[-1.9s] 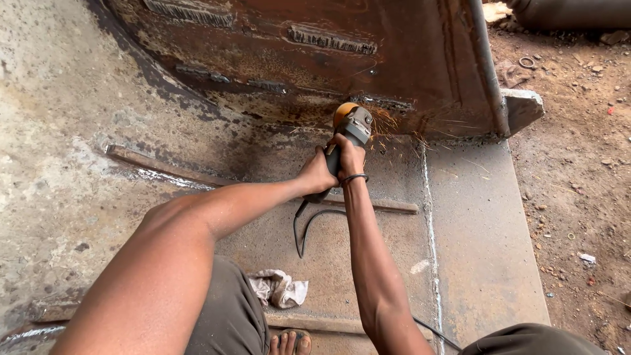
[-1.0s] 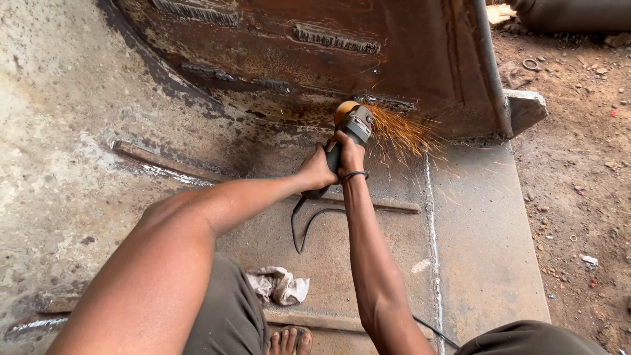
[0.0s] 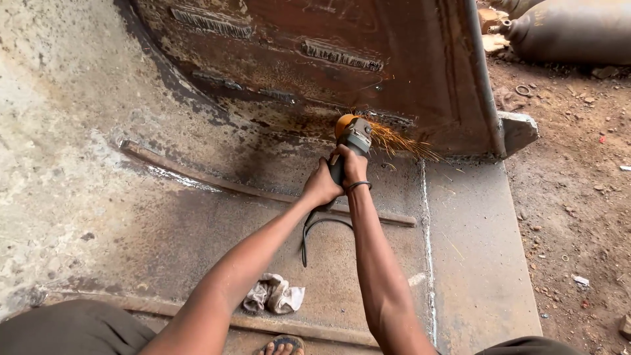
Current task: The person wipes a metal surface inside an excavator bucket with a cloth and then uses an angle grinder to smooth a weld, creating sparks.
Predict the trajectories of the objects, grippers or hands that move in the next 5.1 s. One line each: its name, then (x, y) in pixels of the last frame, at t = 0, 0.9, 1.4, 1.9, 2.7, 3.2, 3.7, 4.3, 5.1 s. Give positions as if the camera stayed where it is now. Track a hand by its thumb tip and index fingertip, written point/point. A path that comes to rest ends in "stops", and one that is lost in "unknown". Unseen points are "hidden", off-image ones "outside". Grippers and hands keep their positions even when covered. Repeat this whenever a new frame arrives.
corded angle grinder with orange disc: (350, 146) (348, 144) (352, 151) (324, 214) (323, 213) (328, 208) (380, 171) (375, 152) (374, 150)
left hand: (347, 189)/(326, 165) (349, 187)/(326, 163) (349, 193)/(328, 170) (342, 254)/(313, 236) (343, 252)/(314, 237) (349, 245)/(320, 231) (380, 212)/(358, 188) (375, 192)/(353, 172) (373, 190)/(351, 169)
right hand: (337, 149)/(338, 152) (338, 147)/(338, 149) (338, 150)/(337, 153) (314, 223)/(315, 224) (311, 219)/(314, 220) (317, 217)/(320, 218) (366, 174)/(366, 173) (361, 157)/(362, 158) (361, 154)/(362, 156)

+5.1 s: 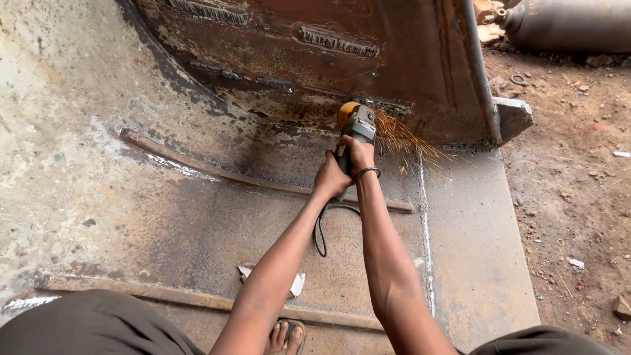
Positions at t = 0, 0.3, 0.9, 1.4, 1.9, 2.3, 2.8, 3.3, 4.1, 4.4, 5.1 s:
corded angle grinder with orange disc: (356, 136) (354, 136) (354, 133) (353, 133) (365, 160) (467, 176) (487, 274) (452, 264) (372, 309) (364, 324) (396, 340)
crumpled dirty white cloth: (290, 282) (290, 282) (290, 282) (290, 282) (290, 282) (290, 282) (290, 282) (282, 297) (232, 289) (187, 249) outside
left hand: (355, 175)/(334, 156) (356, 177)/(333, 155) (352, 172)/(333, 154) (352, 174)/(332, 154) (359, 194)/(345, 171) (384, 263)/(386, 231) (388, 326)/(411, 319) (256, 310)/(299, 309) (236, 313)/(233, 298) (195, 271)/(211, 264) outside/(270, 328)
right hand: (343, 140)/(345, 143) (343, 141)/(344, 145) (342, 139)/(342, 141) (340, 139)/(342, 142) (356, 155)/(357, 155) (458, 173)/(455, 173) (474, 268)/(475, 256) (443, 261)/(444, 250) (364, 304)/(371, 290) (356, 318)/(377, 299) (384, 336)/(386, 324)

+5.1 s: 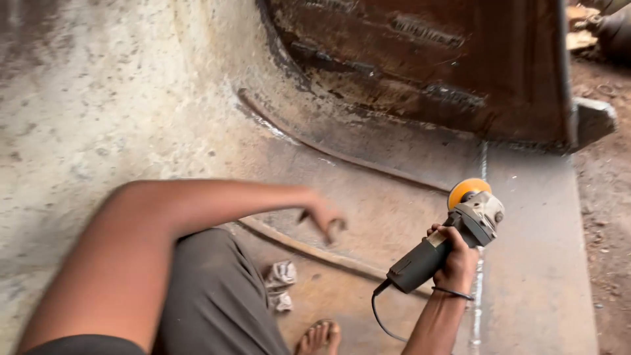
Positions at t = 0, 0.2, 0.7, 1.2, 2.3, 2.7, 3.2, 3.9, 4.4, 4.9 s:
corded angle grinder with orange disc: (452, 237) (434, 236) (416, 212) (426, 207) (457, 185) (447, 179) (444, 179) (446, 185) (442, 184) (433, 183)
left hand: (327, 252)/(336, 235) (357, 246)/(360, 219) (425, 257)/(412, 219) (440, 234)/(415, 218) (435, 191)/(445, 171) (428, 186)/(437, 166) (426, 190)/(433, 171) (428, 192)/(434, 176) (424, 189)/(431, 177) (418, 187)/(423, 175)
right hand: (442, 231)/(442, 227) (423, 232)/(426, 224) (407, 212)/(408, 212) (415, 205)/(420, 206) (465, 176)/(457, 175) (452, 170)/(443, 168) (452, 170)/(444, 169) (456, 175)/(447, 173) (455, 176)/(446, 174) (445, 174)/(436, 173)

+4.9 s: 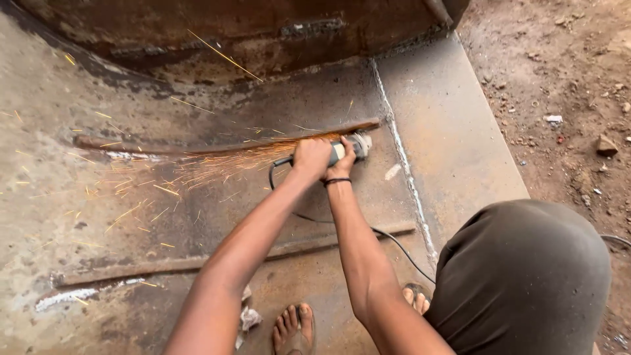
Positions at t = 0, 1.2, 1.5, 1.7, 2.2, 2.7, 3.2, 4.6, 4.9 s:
corded angle grinder with orange disc: (335, 151) (350, 147) (350, 146) (349, 148) (349, 149) (317, 163) (334, 162) (317, 157) (337, 155)
left hand: (320, 162)/(321, 147) (336, 152)/(336, 143) (335, 154)/(336, 145) (334, 154)/(333, 143) (333, 156)/(334, 143) (306, 169)/(301, 157) (320, 165)/(315, 150) (306, 156)/(303, 153) (323, 154)/(321, 150)
right hand: (344, 136)/(335, 139) (359, 135)/(351, 136) (360, 132)/(352, 133) (356, 135)/(349, 137) (358, 137)/(351, 136) (322, 148)/(316, 150) (342, 147)/(333, 148) (325, 143)/(316, 145) (345, 142)/(334, 142)

